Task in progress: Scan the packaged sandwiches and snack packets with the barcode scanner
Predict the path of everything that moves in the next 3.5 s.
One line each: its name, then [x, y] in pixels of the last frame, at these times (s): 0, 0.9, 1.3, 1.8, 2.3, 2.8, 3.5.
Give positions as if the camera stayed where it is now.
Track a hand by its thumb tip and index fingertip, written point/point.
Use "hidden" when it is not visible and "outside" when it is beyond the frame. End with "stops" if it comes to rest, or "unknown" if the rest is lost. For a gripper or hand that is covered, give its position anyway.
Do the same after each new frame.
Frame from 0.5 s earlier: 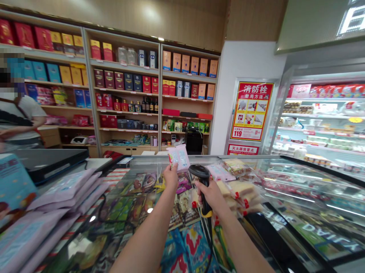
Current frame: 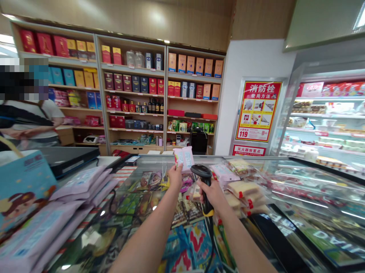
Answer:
black and yellow barcode scanner: [184, 186] [127, 206] [63, 232] [99, 216] [185, 185] [208, 180] [209, 180]
pale pink snack packet: [184, 159] [98, 182] [62, 198] [81, 181] stops
packaged sandwich: hidden [204, 190] [204, 190] [204, 190] [204, 190] [192, 188] [190, 192]
left hand: [182, 163]/[182, 163] [99, 185]/[100, 186] [32, 224]/[37, 213] [61, 208]/[77, 198] [184, 191]/[181, 193] [193, 187]/[187, 184] [189, 181]/[186, 181]

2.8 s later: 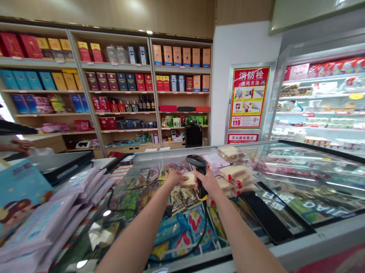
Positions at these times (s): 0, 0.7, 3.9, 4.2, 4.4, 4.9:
black and yellow barcode scanner: [198, 168] [199, 169] [194, 168] [194, 169] [196, 170] [189, 181]
packaged sandwich: [188, 179] [185, 183] [118, 188] stops
packaged sandwich: [222, 183] [222, 183] hidden hidden [175, 170] [171, 168]
left hand: [188, 178]/[182, 175] [183, 172]/[180, 173] [192, 175]/[190, 183] unknown
right hand: [191, 171]/[195, 174] [191, 171]/[196, 176] [185, 171]/[189, 175] [186, 172]/[191, 177] [189, 174]/[193, 177] [183, 188]/[189, 187]

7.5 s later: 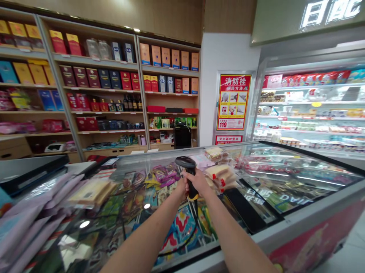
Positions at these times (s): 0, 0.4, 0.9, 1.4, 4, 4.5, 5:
black and yellow barcode scanner: [188, 169] [188, 172] [187, 176] [186, 176] [189, 168] [187, 171] [184, 175]
packaged sandwich: [209, 183] [175, 179] [171, 175] [167, 172] [83, 189] stops
left hand: [190, 174]/[186, 184] [176, 178]/[173, 176] unknown
right hand: [181, 172]/[185, 178] [181, 176]/[186, 179] [180, 181]/[184, 182] [179, 181]/[185, 185] [182, 171]/[186, 176] [180, 176]/[185, 177] [178, 181]/[183, 181]

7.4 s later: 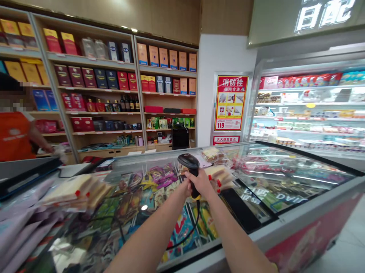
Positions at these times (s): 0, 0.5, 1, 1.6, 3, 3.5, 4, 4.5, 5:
black and yellow barcode scanner: [190, 167] [202, 170] [193, 172] [186, 179] [136, 189] [138, 187] [186, 173] [195, 172] [189, 179]
packaged sandwich: [214, 172] [214, 172] [183, 184] [163, 173] [113, 196] stops
packaged sandwich: hidden hidden hidden hidden [195, 198] [195, 198] [188, 188] [182, 179] [166, 174]
right hand: [184, 173]/[188, 176] [195, 174]/[199, 182] [187, 177]/[189, 178] [179, 184]/[183, 186] [126, 197]/[136, 196] [129, 196]/[137, 194] [179, 178]/[183, 179] [189, 177]/[192, 180] [184, 183]/[188, 185]

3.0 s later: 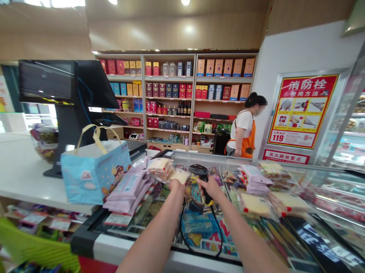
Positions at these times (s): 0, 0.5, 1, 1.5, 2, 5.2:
black and yellow barcode scanner: [201, 177] [203, 175] [245, 177] [255, 179] [247, 183] [287, 188]
packaged sandwich: [255, 204] [255, 204] [245, 191] [237, 181] [223, 172] [179, 174]
packaged sandwich: [289, 201] [289, 201] [289, 201] [289, 201] [289, 201] [265, 188]
left hand: [178, 173]/[179, 175] [181, 177]/[178, 175] [240, 191]/[234, 189] [229, 182]/[224, 175] [215, 167]/[211, 168] [263, 185]/[256, 185]
right hand: [195, 180]/[200, 182] [197, 179]/[201, 181] [238, 179]/[240, 182] [249, 181]/[249, 185] [241, 186]/[244, 190] [278, 188]/[277, 196]

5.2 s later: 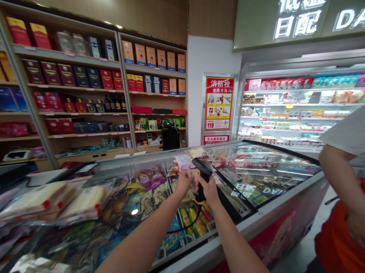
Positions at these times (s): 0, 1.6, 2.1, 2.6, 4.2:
black and yellow barcode scanner: [203, 172] [164, 179] [104, 198] [101, 202] [201, 178]
packaged sandwich: [193, 176] [140, 175] [63, 210] [61, 211] [82, 197]
packaged sandwich: hidden [206, 186] [206, 186] [206, 186] [192, 182]
left hand: [191, 174]/[187, 176] [134, 175]/[135, 179] [76, 208]/[75, 208] [68, 217]/[63, 227] [197, 182]/[195, 182]
right hand: [196, 175]/[198, 182] [157, 186]/[163, 186] [91, 210]/[106, 206] [88, 215]/[103, 207] [194, 181]/[196, 188]

